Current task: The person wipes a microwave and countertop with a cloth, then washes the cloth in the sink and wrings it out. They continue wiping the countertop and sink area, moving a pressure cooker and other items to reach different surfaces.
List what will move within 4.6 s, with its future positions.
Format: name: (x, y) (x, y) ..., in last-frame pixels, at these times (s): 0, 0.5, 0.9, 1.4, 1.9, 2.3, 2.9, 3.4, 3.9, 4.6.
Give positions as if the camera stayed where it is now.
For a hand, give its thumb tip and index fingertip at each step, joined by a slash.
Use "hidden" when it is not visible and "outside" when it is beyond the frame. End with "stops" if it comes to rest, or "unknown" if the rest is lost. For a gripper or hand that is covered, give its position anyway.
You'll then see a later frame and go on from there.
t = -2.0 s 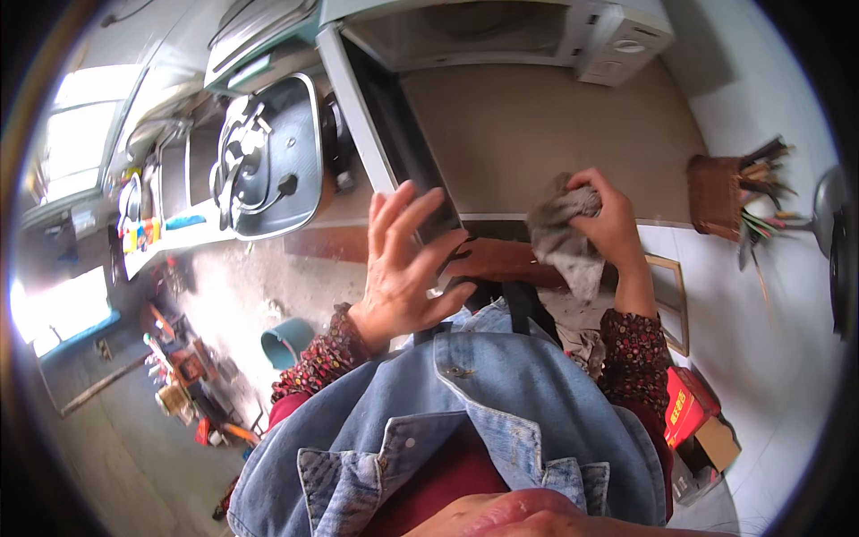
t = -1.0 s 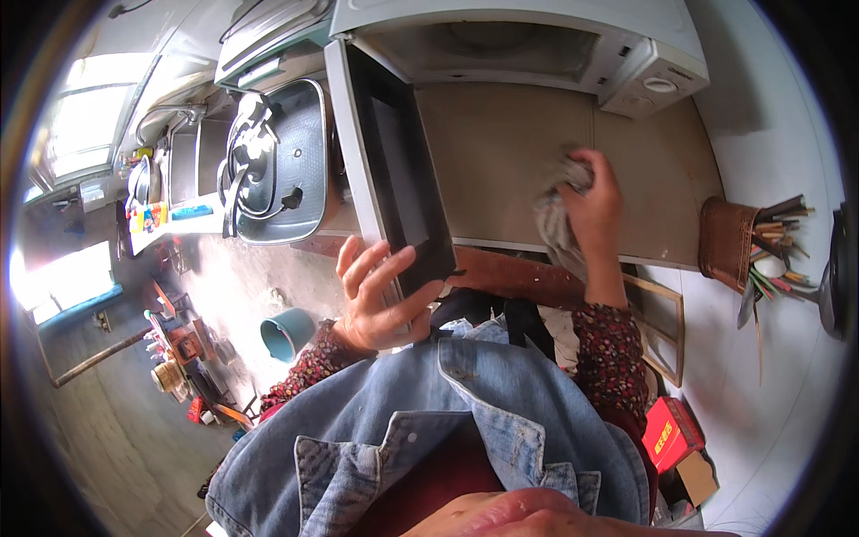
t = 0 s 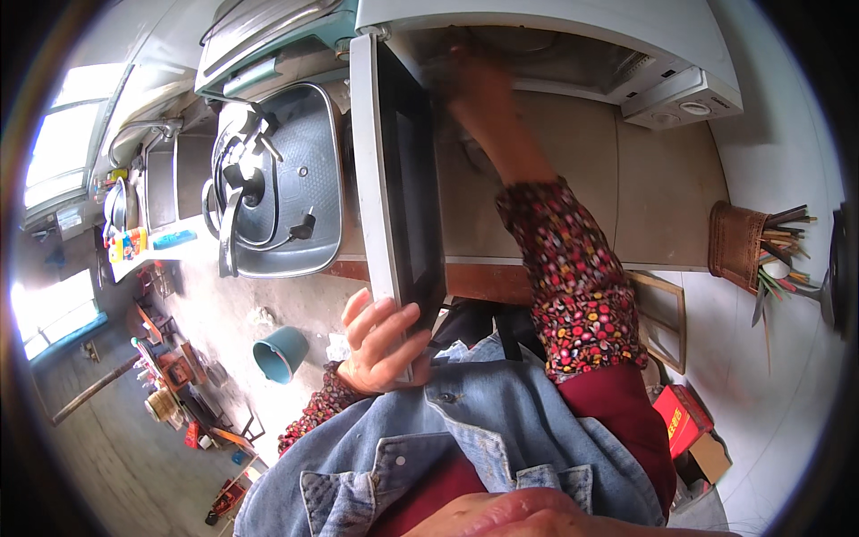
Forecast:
gray striped cleaning cloth: (459, 118) (456, 90) (501, 142) (549, 162) (561, 162) (652, 236) (647, 230) (620, 190) (575, 155) (763, 135)
white microwave door with dark window: (397, 177) (395, 179) (394, 177) (397, 176) (394, 177) (428, 168) (503, 77) (465, 167) (422, 174) (429, 183)
left hand: (421, 351)/(427, 335) (421, 351)/(421, 335) (412, 338)/(408, 323) (421, 347)/(414, 329) (419, 343)/(419, 334) (499, 352)/(499, 323) (680, 115)/(700, 54) (540, 313)/(573, 288) (472, 353)/(496, 334) (479, 337)/(501, 315)
right hand: (443, 78)/(445, 63) (429, 80)/(433, 75) (498, 96)/(496, 79) (567, 101)/(578, 89) (576, 109)/(580, 94) (682, 214)/(689, 185) (667, 204)/(684, 188) (616, 175)/(637, 147) (537, 98)/(562, 84) unknown

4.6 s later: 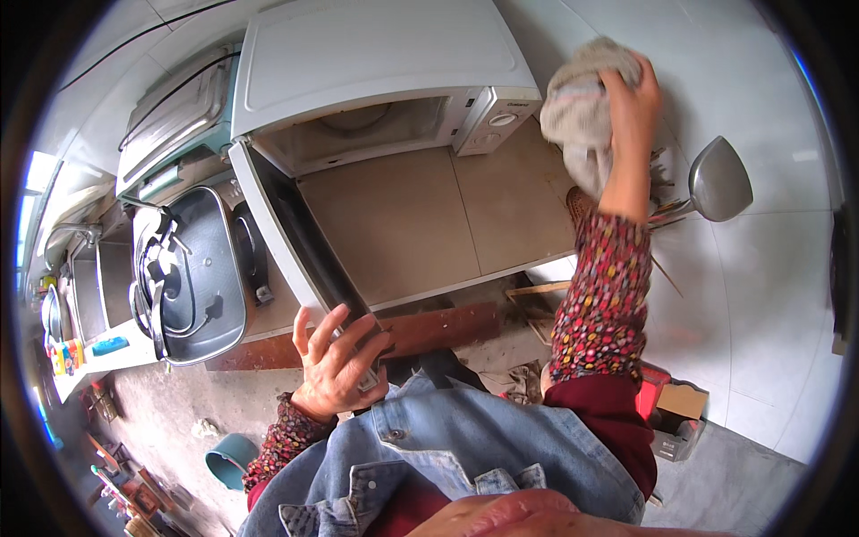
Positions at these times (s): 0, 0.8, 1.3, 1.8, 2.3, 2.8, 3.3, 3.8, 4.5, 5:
gray striped cleaning cloth: (582, 110) (544, 186) (506, 69) (431, 17) (383, 138) (495, 315) (310, 395) (212, 432) (156, 391) (68, 339)
white microwave door with dark window: (303, 248) (301, 241) (300, 230) (299, 233) (297, 237) (330, 246) (312, 231) stops
left hand: (376, 366)/(384, 338) (379, 362)/(386, 335) (387, 373)/(389, 343) (399, 383)/(397, 341) (393, 348)/(383, 314) (398, 362)/(369, 339) (276, 448)/(252, 444) (273, 497)/(263, 498) (191, 479)/(180, 476) (135, 433)/(126, 427)
right hand: (602, 68)/(613, 50) (575, 139)/(574, 119) (489, 45)/(502, 20) (422, 11)/outside (389, 136)/(369, 112) (509, 320)/(498, 302) (331, 375)/(310, 365) (207, 424)/(197, 419) (146, 390)/(143, 383) (53, 318)/(59, 313)

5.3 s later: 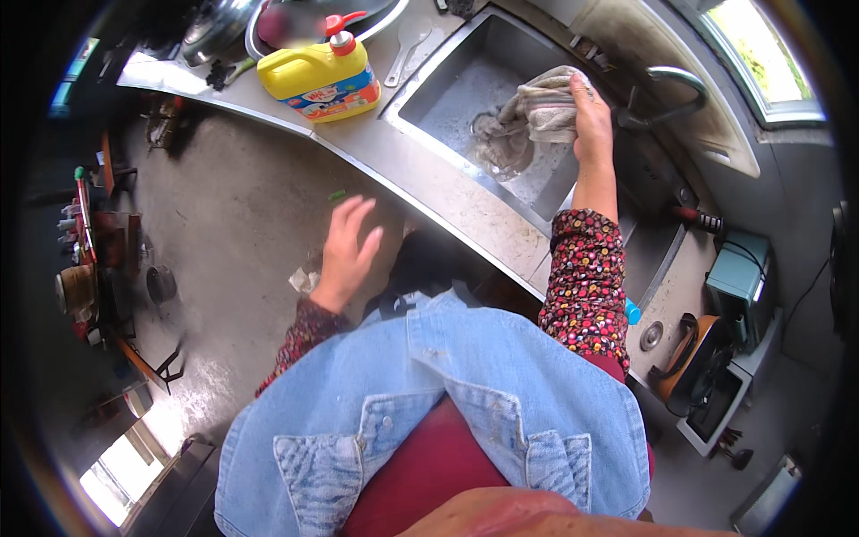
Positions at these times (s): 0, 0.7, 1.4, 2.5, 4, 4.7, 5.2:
gray striped cleaning cloth: (534, 114) (506, 133) (464, 111) (482, 102) (455, 115) (497, 102) (505, 103)
left hand: (377, 232)/(372, 202) (460, 85)/(447, 85) (444, 91)/(457, 100) (475, 96)/(475, 92) (445, 98)/(450, 122) (481, 84)/(481, 74) (489, 101)/(478, 75)
right hand: (574, 75)/(562, 77) (562, 124)/(576, 121) (460, 94)/(470, 99) (498, 102)/(508, 99) (453, 127)/(465, 113) (529, 152)/(536, 150) (535, 103)/(540, 116)

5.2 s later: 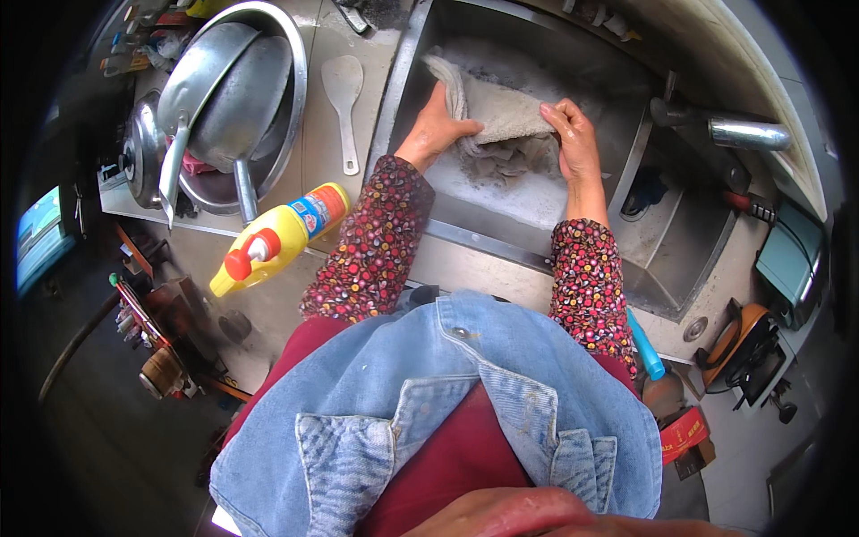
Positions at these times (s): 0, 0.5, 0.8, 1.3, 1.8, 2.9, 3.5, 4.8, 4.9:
gray striped cleaning cloth: (502, 121) (555, 64) (514, 107) (507, 147) (564, 185) (515, 118) (521, 129) (530, 138) (533, 132)
left hand: (482, 122)/(456, 78) (467, 27)/outside (483, 124)/(473, 107) (479, 180)/(484, 167) (541, 178)/(505, 46) (491, 64)/(525, 71) (478, 103)/(529, 109) (538, 153)/(521, 127) (531, 156)/(500, 112)
right hand: (540, 106)/(550, 121) (663, 58)/(659, 82) (545, 131)/(560, 126) (490, 191)/(495, 180) (561, 96)/(575, 98) (524, 144)/(547, 89) (528, 149)/(540, 113) (527, 113)/(533, 99) (528, 107)/(533, 97)

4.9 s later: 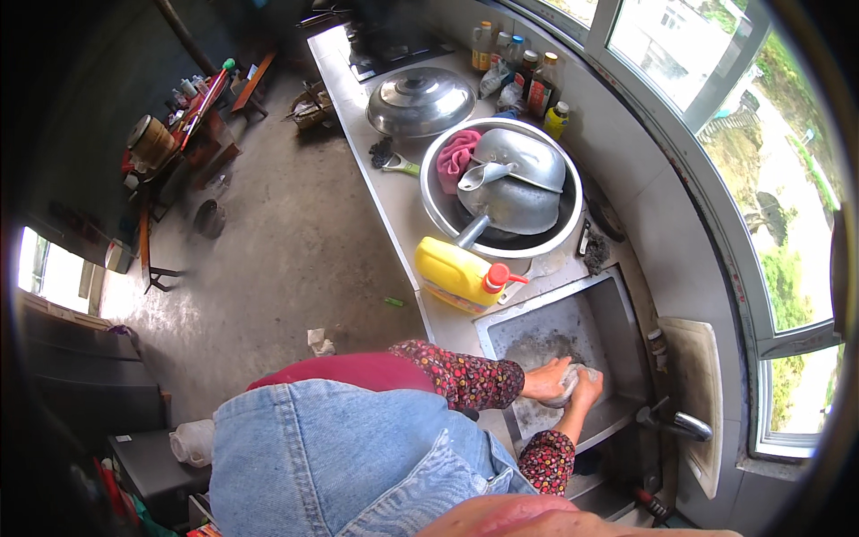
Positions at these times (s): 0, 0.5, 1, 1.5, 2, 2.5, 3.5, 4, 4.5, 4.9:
gray striped cleaning cloth: (569, 383) (584, 380) (591, 396) (571, 386) (572, 388) (572, 369) (575, 390) (571, 382) (591, 384) (592, 366)
left hand: (560, 393)/(567, 358) (557, 404)/(580, 359) (595, 396)/(600, 405) (578, 383)/(566, 378) (562, 416)/(587, 361) (570, 376)/(577, 366) (584, 404)/(585, 401) (573, 398)/(579, 383) (580, 388)/(597, 382) (594, 337)/(599, 340)
right hand: (579, 369)/(586, 366) (590, 368)/(596, 367) (633, 417)/(637, 366) (582, 366)/(588, 368) (586, 362)/(597, 365) (618, 362)/(617, 347) (593, 358)/(594, 363) (595, 347)/(596, 352) (599, 371)/(605, 370) (607, 370)/(614, 373)

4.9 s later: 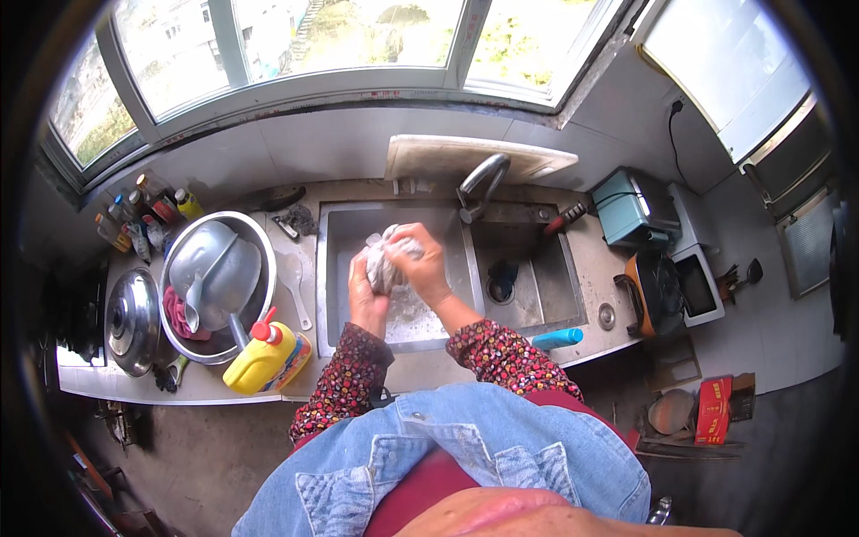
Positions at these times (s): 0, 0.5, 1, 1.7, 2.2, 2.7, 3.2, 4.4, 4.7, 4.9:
gray striped cleaning cloth: (385, 262) (409, 287) (398, 292) (383, 297) (509, 403) (599, 468) (636, 466) (715, 364) (735, 343) (728, 334)
left hand: (363, 252)/(370, 247) (415, 276)/(414, 275) (423, 308)/(421, 304) (347, 286)/(362, 281) (487, 376)/(497, 377) (591, 451)/(598, 436) (621, 438)/(624, 424) (728, 355)/(718, 352) (737, 343)/(735, 345) (746, 339)/(744, 342)
right hand: (388, 251)/(394, 245) (403, 252)/(399, 261) (390, 282)/(393, 291) (414, 284)/(409, 276) (525, 422)/(539, 398) (608, 485)/(618, 475) (659, 472)/(660, 461) (717, 368)/(720, 359) (716, 359)/(714, 346) (724, 341)/(720, 334)

